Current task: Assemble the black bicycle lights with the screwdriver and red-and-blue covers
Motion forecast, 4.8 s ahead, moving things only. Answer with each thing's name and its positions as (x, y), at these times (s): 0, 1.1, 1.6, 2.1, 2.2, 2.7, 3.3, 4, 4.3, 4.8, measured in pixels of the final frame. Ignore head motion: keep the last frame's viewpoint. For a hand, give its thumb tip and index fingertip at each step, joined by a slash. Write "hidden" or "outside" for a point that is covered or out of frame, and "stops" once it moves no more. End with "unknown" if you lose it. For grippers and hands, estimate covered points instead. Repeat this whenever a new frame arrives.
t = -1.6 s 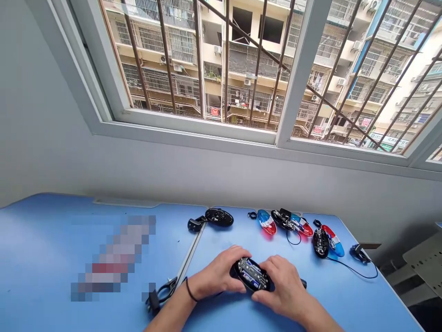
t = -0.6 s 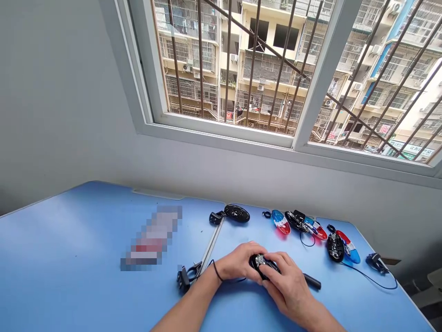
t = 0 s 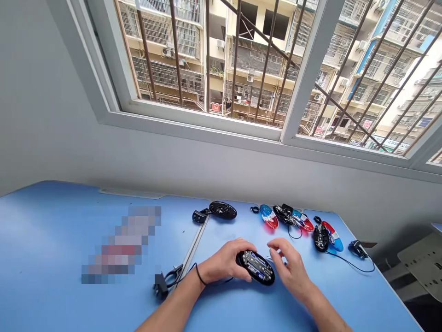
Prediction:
black bicycle light with wired switch: (256, 267) (254, 257) (253, 260) (249, 263) (250, 264) (246, 269) (245, 271) stops
blue and silver battery: (258, 261) (258, 261) (258, 261) (258, 261) (258, 261) (258, 261) (248, 264) (248, 266) (248, 268) (251, 266)
left hand: (257, 282)/(259, 256) (248, 269)/(252, 244) (251, 253)/(255, 234) (253, 235)/(257, 240) (253, 235)/(257, 240) (252, 233)/(255, 244) (250, 232)/(252, 247) (253, 235)/(254, 251) (253, 236)/(254, 252) (250, 233)/(252, 248)
right hand: (272, 253)/(266, 251) (267, 273)/(270, 265) (254, 281)/(262, 268) (248, 282)/(254, 252) (255, 273)/(254, 251) (254, 275)/(249, 254) (263, 259)/(249, 255) (264, 259)/(254, 261) (264, 260)/(254, 263) (268, 260)/(259, 264)

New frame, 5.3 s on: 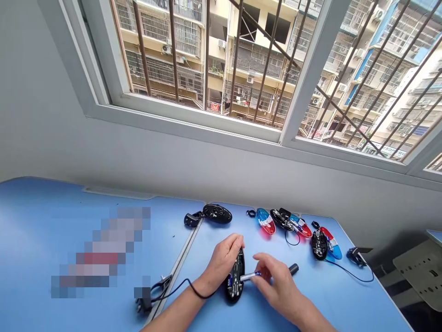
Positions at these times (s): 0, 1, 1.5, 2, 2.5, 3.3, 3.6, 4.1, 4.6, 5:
black bicycle light with wired switch: (235, 276) (235, 277) (236, 275) (239, 271) (251, 251) (254, 263) (253, 263) (249, 271) stops
blue and silver battery: (250, 276) hidden hidden (266, 221) stops
blue and silver battery: (231, 279) (231, 279) (231, 279) (231, 279) (231, 279) (231, 279) (231, 279) (231, 279) (254, 264) (256, 263)
left hand: (244, 236)/(243, 250) (241, 237)/(242, 251) (242, 236)/(242, 250) (242, 235)/(242, 247) (243, 262)/(249, 238) (255, 291)/(259, 248) (254, 304)/(254, 232) (251, 308)/(255, 235) (249, 301)/(253, 235) (250, 300)/(256, 239)
right hand: (255, 277)/(252, 269) (265, 217)/(265, 218) (263, 216)/(264, 217) (235, 296)/(242, 257) (267, 266)/(259, 245) (263, 258)/(259, 245) (259, 264)/(256, 245) (257, 269)/(253, 247) (262, 262)/(250, 251) (264, 258)/(251, 252)

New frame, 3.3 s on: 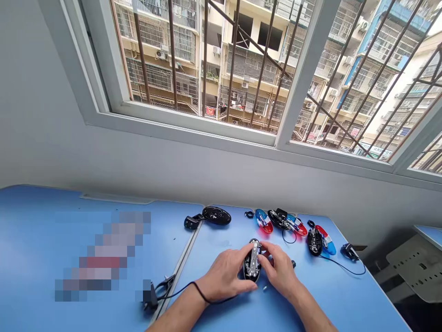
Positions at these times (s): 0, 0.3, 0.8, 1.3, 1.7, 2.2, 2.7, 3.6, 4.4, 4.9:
black bicycle light with wired switch: (253, 261) (251, 261) (249, 269) (248, 265) (249, 267) (250, 270) (251, 271) (251, 275) (252, 276) (253, 272)
left hand: (254, 288)/(258, 247) (254, 300)/(252, 232) (251, 304)/(253, 235) (249, 298)/(251, 235) (250, 297)/(254, 238) (250, 291)/(257, 254) (251, 296)/(259, 247) (251, 306)/(261, 243) (253, 309)/(263, 251) (252, 305)/(260, 243)
right hand: (261, 256)/(257, 244) (258, 262)/(254, 244) (256, 266)/(251, 246) (260, 259)/(249, 250) (263, 256)/(250, 251) (259, 252)/(252, 255) (260, 251)/(254, 254) (261, 252)/(255, 257) (262, 251)/(256, 259) (267, 257)/(258, 253)

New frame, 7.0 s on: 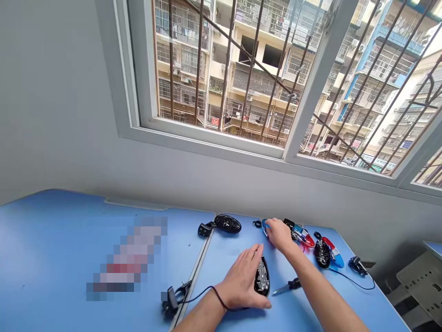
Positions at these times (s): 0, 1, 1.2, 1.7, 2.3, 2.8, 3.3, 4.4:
black bicycle light with wired switch: (262, 277) (261, 271) (264, 261) (271, 251) (269, 253) (260, 263) (256, 262) (256, 268)
left hand: (270, 311)/(263, 246) (269, 313)/(260, 242) (263, 272)/(258, 240) (266, 291)/(261, 257) outside (257, 246)/(249, 234) (257, 249)/(254, 244) (250, 259)/(251, 247)
right hand: (269, 228)/(264, 225) (262, 287)/(259, 266) (266, 277)/(265, 257) (272, 267)/(273, 246) (271, 268)/(272, 247) (263, 281)/(268, 254) (263, 284)/(267, 255) (264, 282)/(263, 259)

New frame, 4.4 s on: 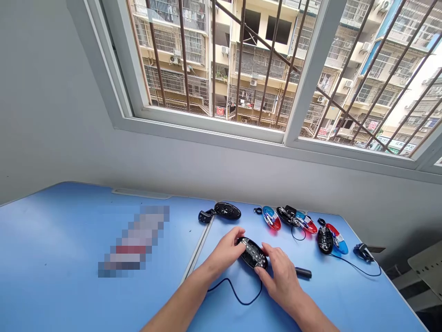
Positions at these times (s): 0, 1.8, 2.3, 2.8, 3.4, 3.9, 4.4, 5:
black bicycle light with wired switch: (253, 254) (252, 253) (254, 255) (254, 252) (254, 254) (246, 256) (244, 254) (241, 256)
left hand: (246, 246)/(248, 233) (199, 299)/(216, 271) (227, 308)/(248, 264) (230, 304)/(252, 257) (245, 268)/(259, 242) (240, 271)/(243, 254) (238, 267)/(241, 258) (230, 276)/(243, 243)
right hand: (261, 267)/(261, 245) (260, 264)/(261, 243) (268, 257)/(262, 249) (258, 283)/(252, 269) (272, 249)/(272, 243) (269, 253)/(271, 251) (254, 277)/(254, 273) (252, 279)/(255, 274)

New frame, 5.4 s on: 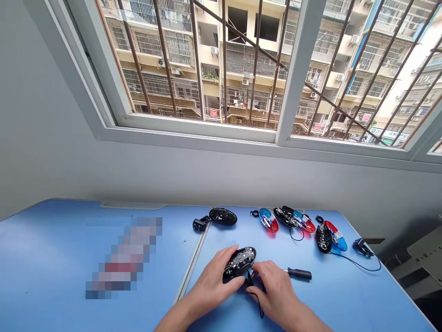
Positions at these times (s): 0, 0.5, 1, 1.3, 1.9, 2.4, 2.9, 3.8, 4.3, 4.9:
black bicycle light with wired switch: (239, 264) (237, 266) (244, 270) (245, 268) (249, 261) (255, 213) (249, 211) (251, 218) stops
left hand: (236, 278)/(241, 248) (230, 284)/(240, 245) (233, 287)/(240, 245) (235, 284)/(241, 245) (237, 262)/(239, 243) (236, 265)/(238, 247) (236, 273)/(244, 250) (231, 262)/(239, 246) (233, 266)/(239, 257) (236, 274)/(233, 285)
right hand: (251, 288)/(252, 277) (260, 279)/(254, 258) (256, 289)/(247, 261) (256, 282)/(242, 262) (258, 272)/(251, 257) (258, 218)/(254, 210) (249, 215)/(250, 209) (251, 224)/(255, 224) (247, 223)/(250, 216) (222, 225)/(221, 217)

